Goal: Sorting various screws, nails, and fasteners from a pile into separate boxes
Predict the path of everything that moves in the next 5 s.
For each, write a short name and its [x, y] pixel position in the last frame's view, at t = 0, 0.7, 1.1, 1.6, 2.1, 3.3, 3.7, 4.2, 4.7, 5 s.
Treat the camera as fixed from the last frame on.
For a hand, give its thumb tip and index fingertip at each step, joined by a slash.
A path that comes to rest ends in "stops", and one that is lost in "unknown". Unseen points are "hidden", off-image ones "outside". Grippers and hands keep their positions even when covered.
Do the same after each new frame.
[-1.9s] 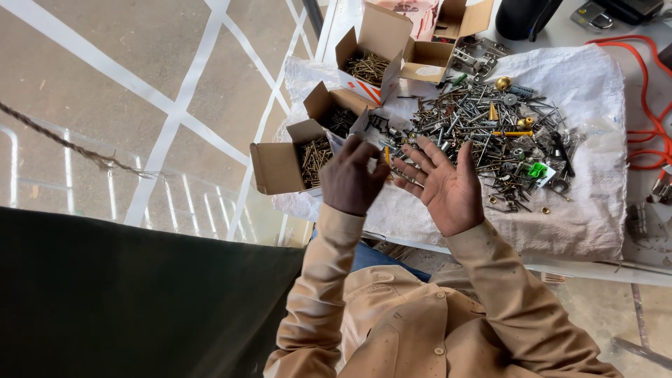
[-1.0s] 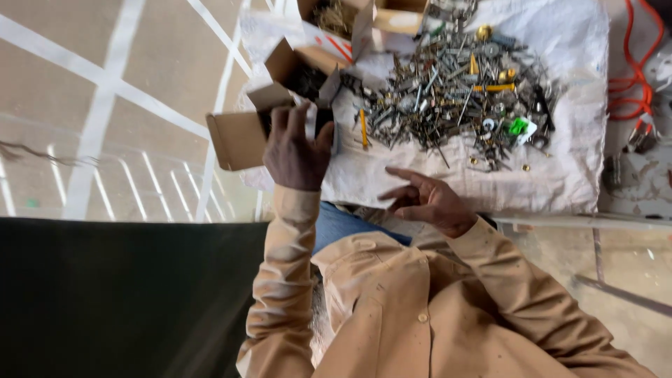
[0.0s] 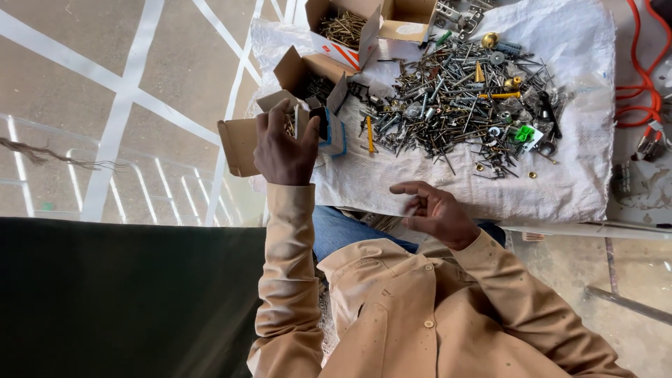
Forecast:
left hand: [317, 119]/[289, 103] [453, 166]/[452, 159] [461, 191]/[455, 191] [493, 169]/[495, 160] [473, 161]/[476, 156] [438, 152]/[445, 148] [409, 146]/[420, 149] [402, 150]/[412, 145] [405, 146]/[418, 138] [407, 145]/[419, 137]
right hand: [399, 220]/[396, 190] [459, 190]/[457, 189] [538, 175]/[548, 162] [552, 173]/[558, 171] [546, 176]/[551, 171] [527, 141]/[529, 137] [498, 149]/[504, 140] [502, 136]/[497, 136] [442, 137]/[441, 134] [450, 124]/[447, 126]

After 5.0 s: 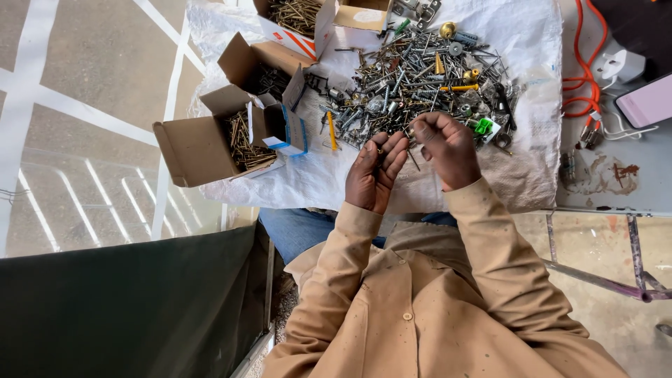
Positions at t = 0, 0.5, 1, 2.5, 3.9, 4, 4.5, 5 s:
left hand: [373, 144]/[384, 136] [370, 144]/[386, 136] [355, 146]/[380, 131] [284, 164]/[292, 160] [362, 117]/[360, 109] [365, 121]/[361, 113] [366, 133]/[371, 127] [334, 133]/[329, 124]
right hand: [416, 123]/[414, 124] [444, 115]/[441, 118] [420, 141]/[414, 152] [240, 111]/[248, 104] [474, 157]/[473, 163] [476, 156]/[474, 161] [427, 135]/[429, 131] [357, 103]/[360, 97]

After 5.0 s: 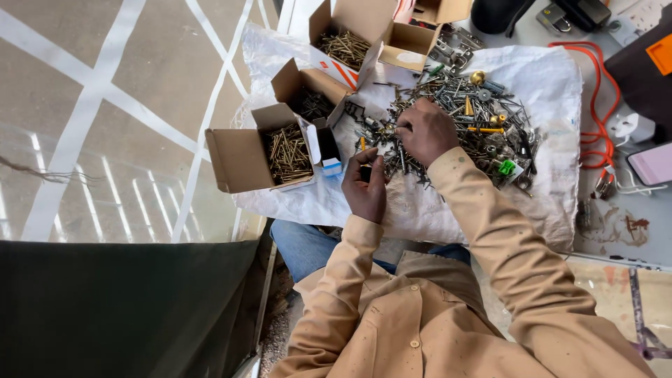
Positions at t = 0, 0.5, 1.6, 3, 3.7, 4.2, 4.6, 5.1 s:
handful of small brass fittings: hidden hidden [380, 159] [379, 173] [383, 172] stops
left hand: [379, 157]/[375, 149] [385, 159]/[380, 149] [380, 160]/[374, 154] [375, 159]/[389, 156] stops
right hand: [399, 133]/[402, 128] [381, 149]/[378, 153] [388, 152]/[388, 151] [388, 151]/[386, 146] [385, 131]/[387, 128] [405, 125]/[399, 122] [378, 120]/[377, 116] [360, 109]/[354, 108]

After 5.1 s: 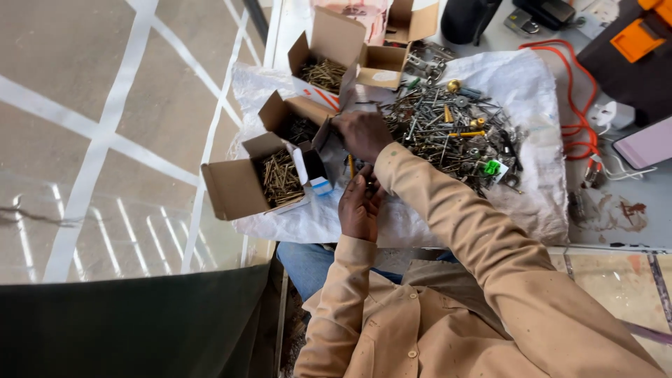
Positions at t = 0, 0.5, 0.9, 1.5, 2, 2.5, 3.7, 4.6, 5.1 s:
handful of small brass fittings: [370, 188] [371, 184] [376, 187] [387, 191] [388, 188] [388, 189] [387, 191] [385, 201] [392, 213]
left hand: [361, 178]/[368, 168] [364, 176]/[368, 166] [367, 175]/[377, 166] [385, 186]/[388, 173] [382, 184]/[388, 172] [380, 181]/[387, 172] [380, 182]/[387, 173] [375, 186]/[391, 183] [432, 210]/[442, 212]
right hand: [341, 129]/[336, 129] [344, 132]/[344, 129] [387, 168]/[382, 168] [428, 142]/[425, 137] [422, 146]/[422, 143] [397, 183]/[393, 181] [393, 116]/[395, 112] [411, 205]/[410, 195] [442, 214]/[428, 213]

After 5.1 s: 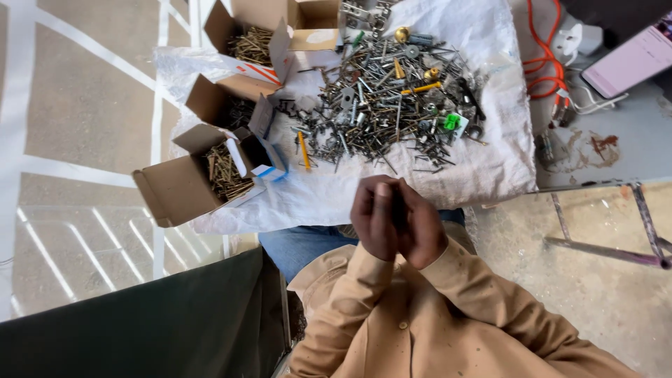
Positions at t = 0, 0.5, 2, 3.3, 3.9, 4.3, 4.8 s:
handful of small brass fittings: [350, 190] [358, 203] hidden hidden hidden hidden hidden
left hand: [380, 186]/[391, 186] [284, 181]/[272, 178] [231, 173]/[218, 169] [432, 171]/[427, 167] [393, 149]/[392, 146] [383, 160]/[384, 160] [378, 168]/[378, 169]
right hand: [401, 183]/[385, 185] [357, 187]/[344, 187] [424, 120]/[413, 128] [466, 150]/[465, 150] [456, 157]/[459, 153] [446, 145]/[446, 137] [399, 138]/[392, 134]

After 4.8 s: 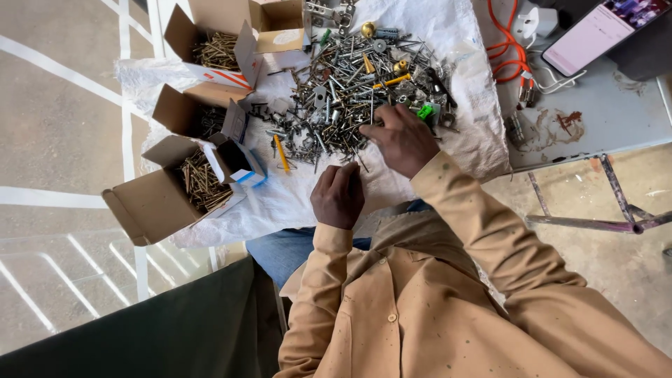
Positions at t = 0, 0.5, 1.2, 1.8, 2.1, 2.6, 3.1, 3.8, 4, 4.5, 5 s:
left hand: [356, 166]/[357, 167] [344, 177]/[343, 178] [339, 181]/[340, 183] [351, 166]/[344, 169] [352, 167]/[349, 169] [375, 175]/[374, 170] [405, 170]/[401, 160] [343, 167]/[344, 168] [351, 170]/[351, 168] [358, 170]/[373, 161] [353, 166]/[379, 154]
right hand: [374, 135]/[367, 131] [320, 150]/[319, 144] [314, 169]/[322, 166] [371, 160]/[375, 158] [406, 156]/[408, 155] [416, 158]/[414, 157] [408, 163]/[408, 164] [443, 153]/[445, 151] [460, 151]/[459, 147] [425, 156]/[430, 150] [412, 152]/[414, 151]

